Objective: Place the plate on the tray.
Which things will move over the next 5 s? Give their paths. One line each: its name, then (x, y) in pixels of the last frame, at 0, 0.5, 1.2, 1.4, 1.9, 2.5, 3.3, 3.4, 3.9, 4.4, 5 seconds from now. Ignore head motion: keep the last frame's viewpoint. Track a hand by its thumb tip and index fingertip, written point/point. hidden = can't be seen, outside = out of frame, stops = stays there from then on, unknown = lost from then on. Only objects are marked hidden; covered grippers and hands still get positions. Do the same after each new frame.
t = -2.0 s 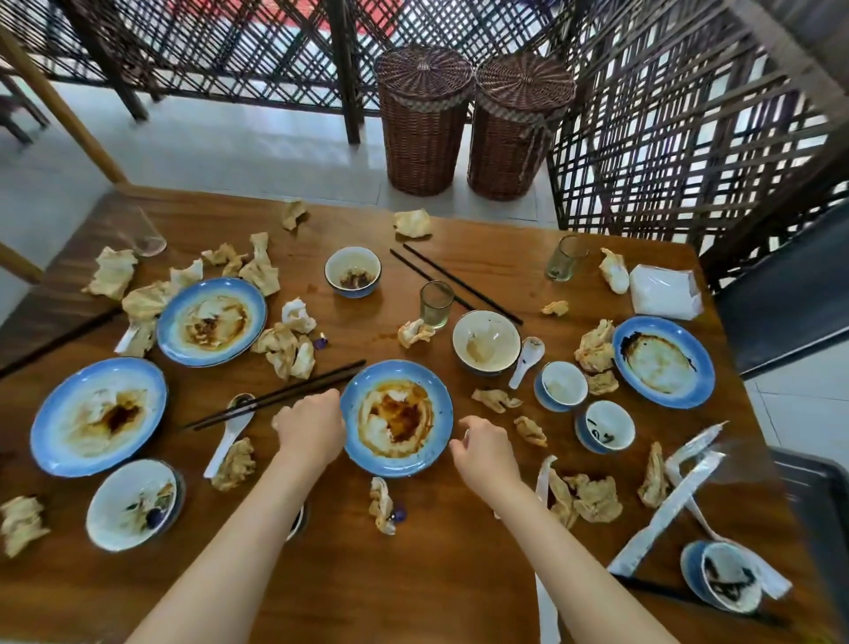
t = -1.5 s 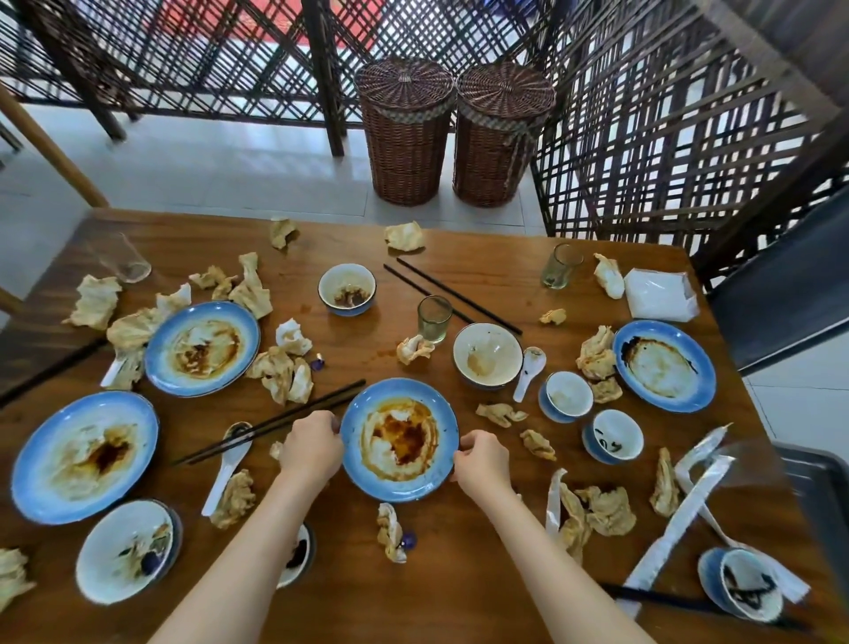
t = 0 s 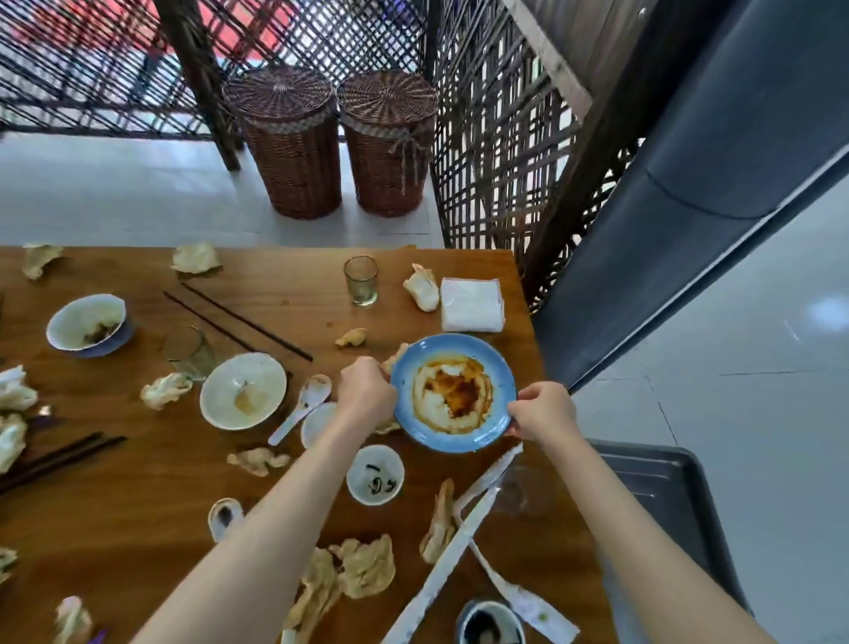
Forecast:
blue plate with red-brown sauce ring: (452, 392) (463, 381) (467, 380) (447, 370) (291, 380) (42, 414) outside outside outside outside outside
left hand: (388, 391)/(390, 392) (396, 375)/(401, 374) (403, 377)/(406, 376) (381, 372)/(384, 374) (211, 383)/(222, 386) outside outside outside outside outside outside
right hand: (505, 405)/(511, 403) (512, 391)/(517, 388) (513, 390)/(512, 388) (497, 375)/(497, 373) (364, 381)/(374, 367) (143, 415)/(169, 398) outside outside outside outside outside

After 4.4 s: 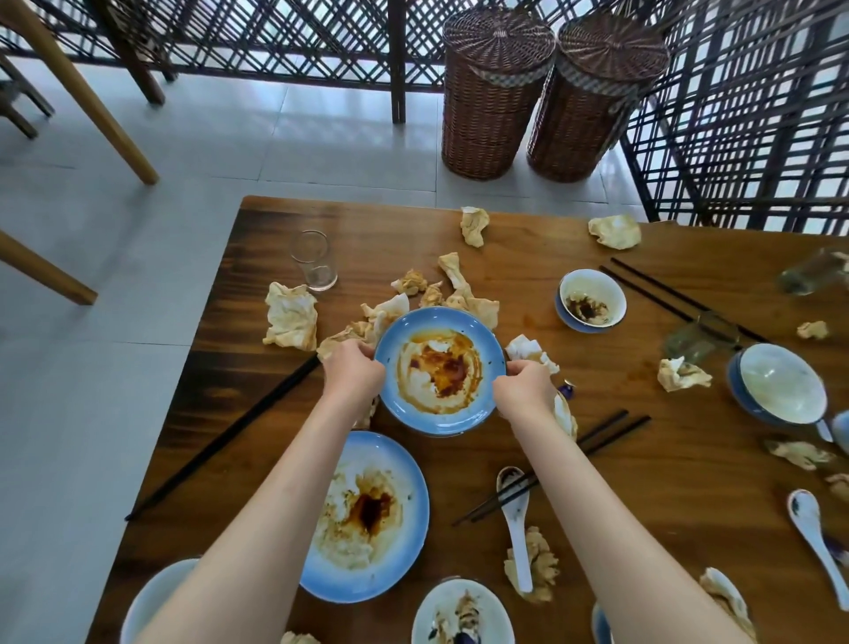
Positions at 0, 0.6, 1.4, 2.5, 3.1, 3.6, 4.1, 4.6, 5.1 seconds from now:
blue plate with red-brown sauce ring: (439, 370) (429, 381) (360, 518) (357, 511) (367, 500) (524, 509) (801, 542) outside outside
left hand: (371, 362)/(378, 350) (353, 378)/(366, 377) (280, 506)/(278, 477) (281, 504)/(282, 496) (295, 481)/(293, 476) (430, 475)/(439, 478) (687, 509)/(698, 526) outside outside
right hand: (504, 382)/(497, 368) (489, 394)/(488, 380) (433, 527)/(432, 507) (428, 515)/(433, 489) (438, 499)/(436, 471) (592, 505)/(577, 476) (846, 526)/(827, 484) outside outside

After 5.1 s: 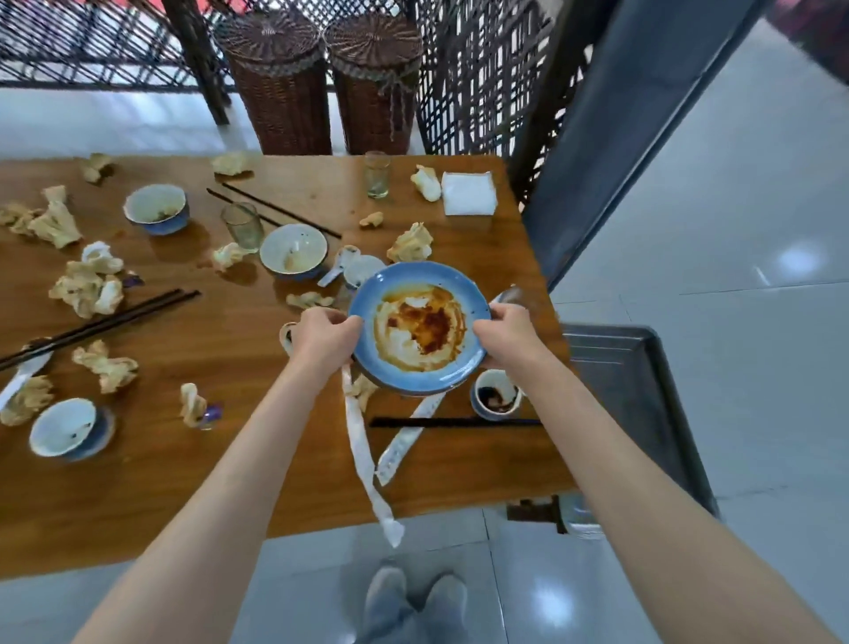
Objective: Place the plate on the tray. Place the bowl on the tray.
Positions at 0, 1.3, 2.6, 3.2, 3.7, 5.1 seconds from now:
blue plate with red-brown sauce ring: (419, 327) (663, 322) (582, 362) (593, 356) stops
left hand: (357, 315)/(363, 325) (612, 315)/(613, 320) (553, 355)/(551, 359) (565, 351)/(567, 353) (602, 317)/(592, 300) (522, 418)/(495, 364)
right hand: (473, 327)/(467, 319) (697, 327)/(687, 316) (605, 366)/(602, 356) (614, 358)/(612, 346) (619, 317)/(618, 294) (544, 370)/(548, 329)

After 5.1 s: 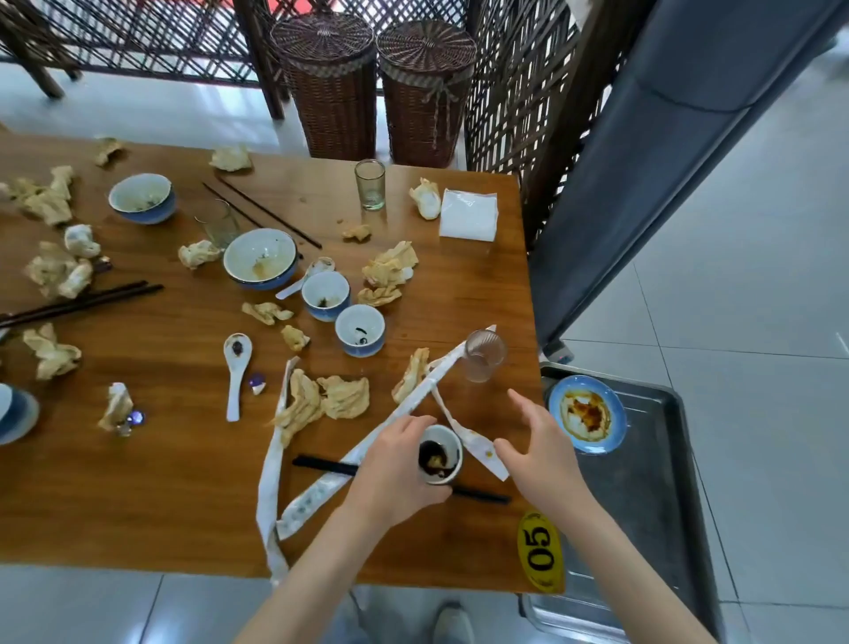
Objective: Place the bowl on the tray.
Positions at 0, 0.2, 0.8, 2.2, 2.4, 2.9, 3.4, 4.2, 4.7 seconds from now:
blue-and-white cup with heavy dark sauce: (436, 454) (402, 420) (353, 316) (365, 322) (365, 323) (368, 328) (387, 326) (217, 312) (106, 353)
blue-and-white cup with dark streaks: (359, 329) (359, 329) (359, 329) (342, 331) (342, 332) (342, 335) (350, 327) (168, 322) (51, 367)
blue-and-white cup with small sauce spot: (325, 293) (325, 293) (325, 293) (325, 293) (325, 293) (325, 293) (327, 297) (85, 269) outside
left hand: (454, 486)/(438, 415) (417, 451)/(404, 384) (362, 334)/(349, 286) (248, 338)/(227, 267) (258, 330)/(238, 260) (308, 320)/(299, 253) (337, 316)/(327, 269) (99, 290)/(91, 247) outside
right hand: (491, 433)/(507, 384) (459, 414)/(476, 366) (382, 361)/(398, 308) (327, 342)/(361, 300) (330, 344)/(361, 301) (325, 347)/(364, 299) (337, 348)/(369, 305) (149, 347)/(184, 294) (29, 390)/(65, 343)

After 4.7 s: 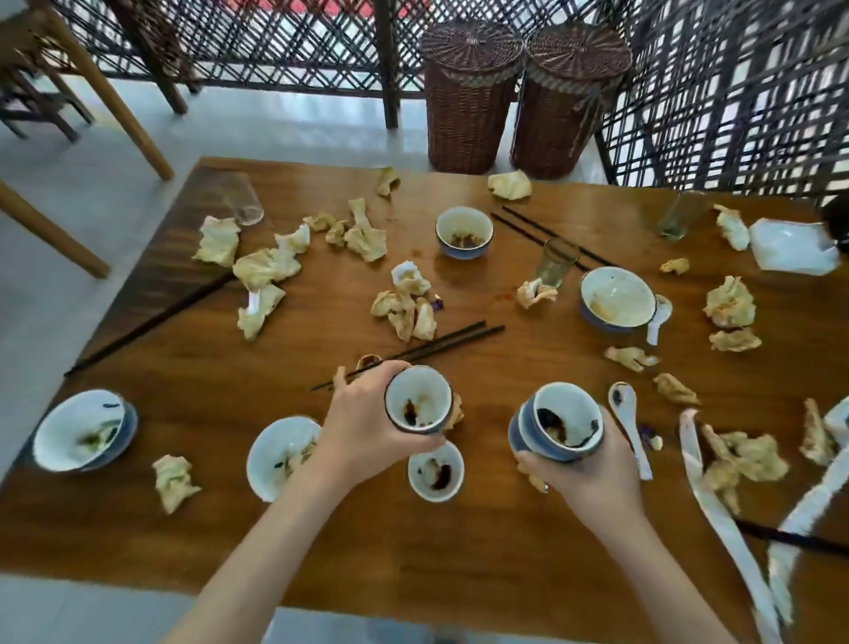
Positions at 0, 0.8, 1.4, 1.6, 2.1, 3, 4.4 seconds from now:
blue-and-white cup with heavy dark sauce: (562, 420) (540, 497) (546, 482) (542, 477) (621, 469) outside outside
blue-and-white cup with dark streaks: (519, 436) (497, 502) (504, 488) (500, 483) (566, 474) outside outside
blue-and-white cup with small sauce spot: (418, 400) (430, 478) (431, 474) (428, 469) (501, 454) outside outside
left hand: (449, 430)/(420, 367) (460, 512)/(435, 438) (458, 520)/(439, 441) (456, 512)/(435, 433) (517, 502)/(504, 422) outside outside
right hand: (513, 462)/(551, 414) (490, 516)/(534, 470) (497, 507)/(541, 453) (493, 501)/(536, 451) (553, 494)/(601, 438) outside outside

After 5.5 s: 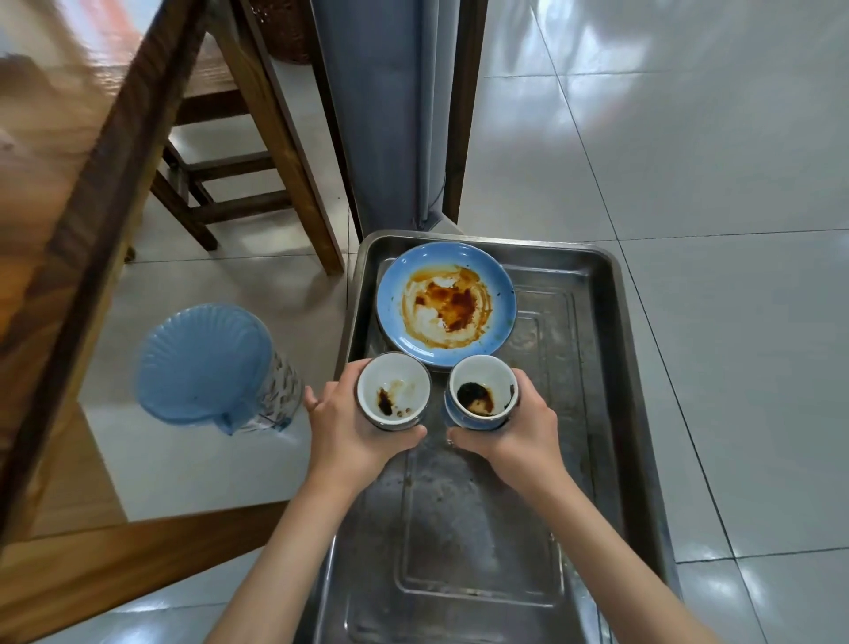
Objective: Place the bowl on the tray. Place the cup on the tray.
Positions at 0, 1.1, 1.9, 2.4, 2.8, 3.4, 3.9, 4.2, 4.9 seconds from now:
left hand: (428, 429)/(384, 365) (431, 431)/(389, 355) (419, 438)/(352, 329) (436, 495)/(315, 272) unknown
right hand: (445, 436)/(476, 381) (439, 442)/(476, 368) (454, 441)/(515, 347) (477, 492)/(590, 288) unknown

